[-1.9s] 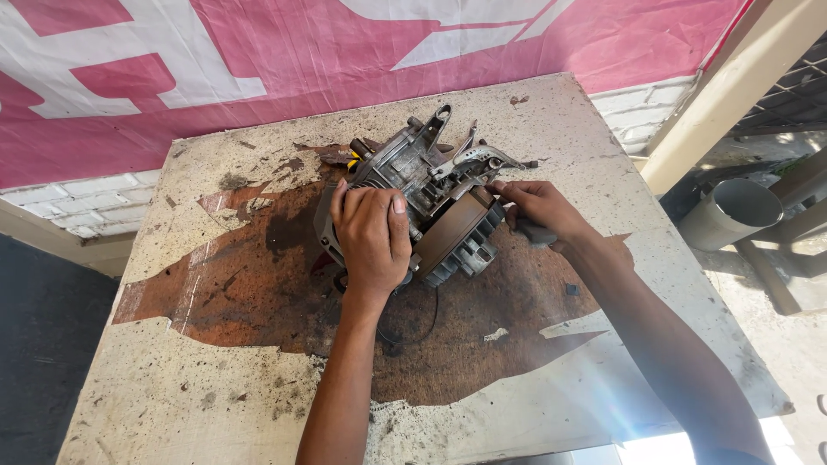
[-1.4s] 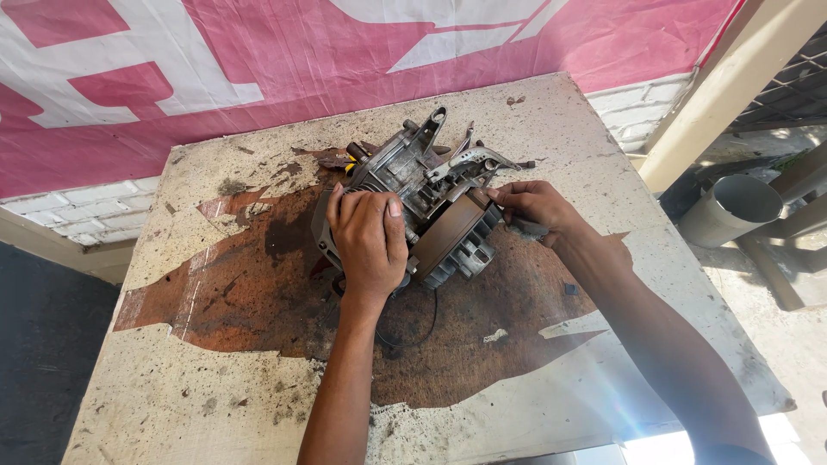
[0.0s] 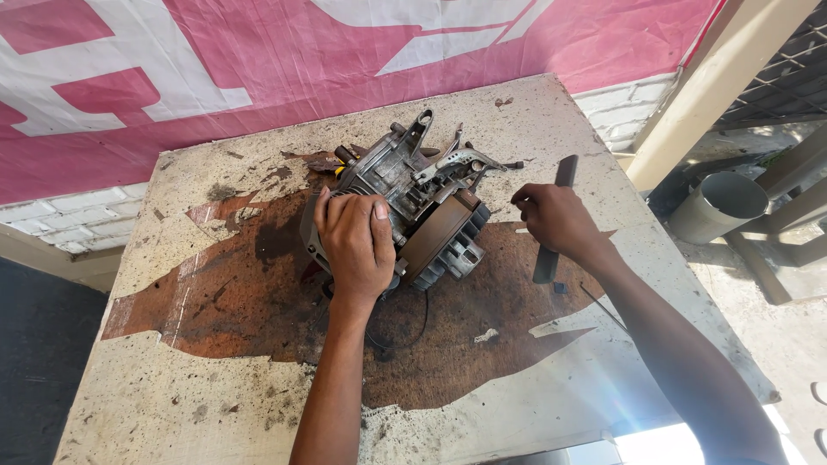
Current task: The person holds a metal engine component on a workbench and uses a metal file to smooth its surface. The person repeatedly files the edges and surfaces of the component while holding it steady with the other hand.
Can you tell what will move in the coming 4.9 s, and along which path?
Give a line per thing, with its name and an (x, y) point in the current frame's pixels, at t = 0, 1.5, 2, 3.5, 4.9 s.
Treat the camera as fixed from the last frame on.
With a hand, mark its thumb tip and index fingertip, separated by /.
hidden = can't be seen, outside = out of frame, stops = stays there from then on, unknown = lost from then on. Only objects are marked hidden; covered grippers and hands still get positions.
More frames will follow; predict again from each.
flat dark metal file: (556, 220) (527, 197) (532, 205) (514, 177) (519, 186)
right hand: (520, 205)/(515, 203) (494, 197)/(493, 200) (496, 198)/(489, 203) (493, 195)/(480, 199) (489, 197)/(481, 200)

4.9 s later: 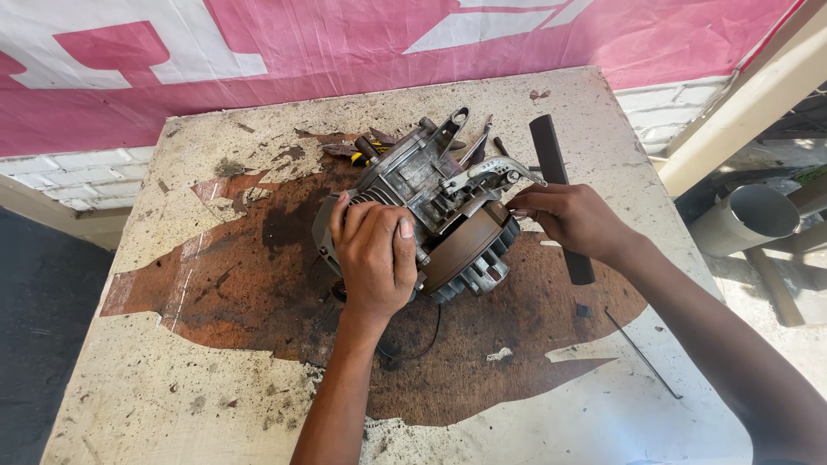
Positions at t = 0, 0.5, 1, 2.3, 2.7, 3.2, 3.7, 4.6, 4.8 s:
flat dark metal file: (562, 200) (557, 186) (560, 192) (559, 196) (565, 239) (551, 245) (573, 238) (575, 234) (571, 240)

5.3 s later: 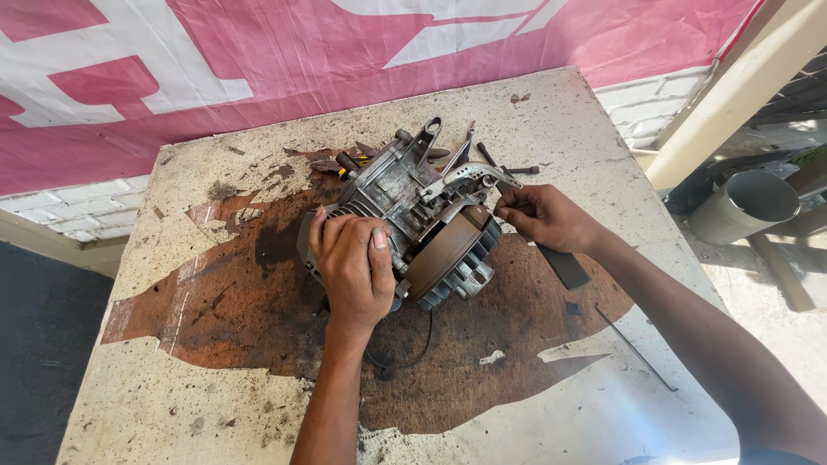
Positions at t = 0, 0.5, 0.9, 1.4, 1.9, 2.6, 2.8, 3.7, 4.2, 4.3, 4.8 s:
flat dark metal file: (550, 248) (570, 224) (546, 188) (538, 186) (538, 192) (560, 214) (574, 229) (548, 243) (547, 244) (548, 240) (556, 256)
right hand: (504, 213)/(497, 216) (514, 227)/(528, 223) (511, 209)/(500, 207) (506, 211)/(483, 207) (509, 212)/(493, 211) (520, 218)/(522, 219) (543, 222)/(529, 196) (509, 209)/(494, 218) (505, 202)/(487, 209) (503, 205)/(483, 208) (513, 232)/(484, 195)

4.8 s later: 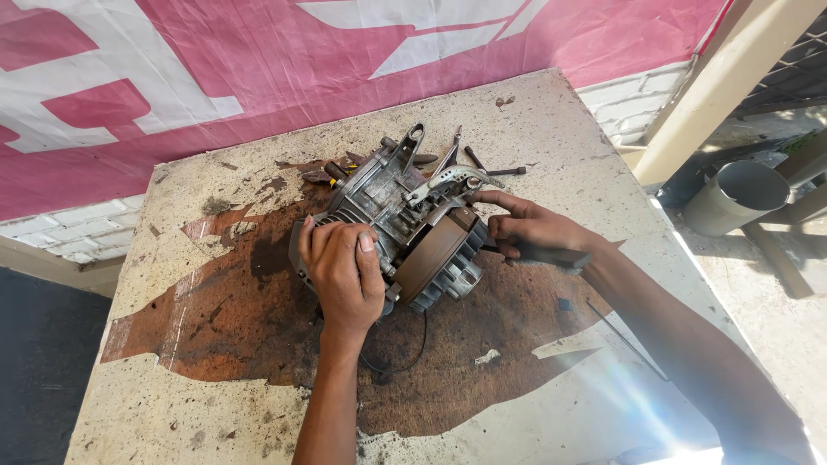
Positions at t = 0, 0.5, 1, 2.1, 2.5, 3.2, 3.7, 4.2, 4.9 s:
flat dark metal file: (540, 253) (511, 199) (496, 195) (531, 213) (534, 203) (477, 218) (513, 216) (588, 181) (509, 216)
small metal engine with flywheel: (393, 226) (387, 233) (375, 236) (383, 237) stops
right hand: (498, 232)/(468, 198) (460, 203)/(457, 190) (423, 206)/(445, 207) (446, 208)/(462, 212) (461, 206)/(469, 211) (396, 246)/(414, 236) (448, 219)/(460, 215) (524, 166)/(532, 179) (450, 215)/(462, 222)

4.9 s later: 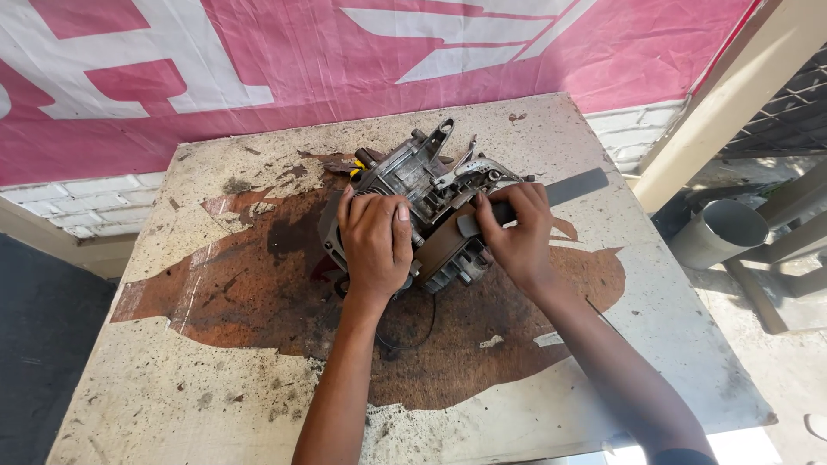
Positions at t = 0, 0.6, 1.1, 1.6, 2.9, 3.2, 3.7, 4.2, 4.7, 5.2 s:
flat dark metal file: (532, 201) (507, 223) (511, 221) (510, 221) (534, 207) (534, 204) (527, 209) (529, 220) (529, 216) (536, 199)
right hand: (479, 197)/(489, 204) (448, 229)/(454, 238) (445, 240)/(453, 241) (448, 242)/(457, 247) (485, 203)/(492, 215) (496, 194)/(500, 207) (482, 200)/(496, 205) (477, 225)/(479, 218) (477, 228)/(465, 211) (472, 231)/(460, 217)

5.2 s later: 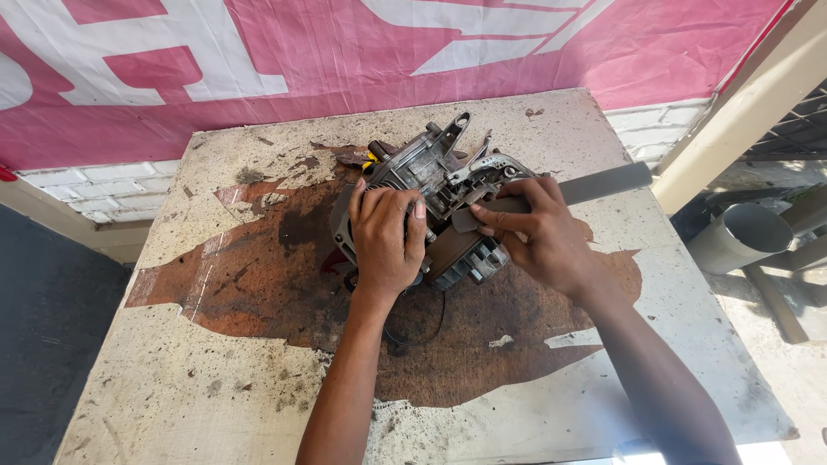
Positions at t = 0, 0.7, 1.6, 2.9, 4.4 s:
flat dark metal file: (552, 196) (512, 211) (527, 208) (536, 208) (530, 213)
right hand: (485, 228)/(473, 213) (446, 256)/(443, 241) (455, 236)/(466, 210) (464, 236)/(474, 208) (478, 222)/(475, 190)

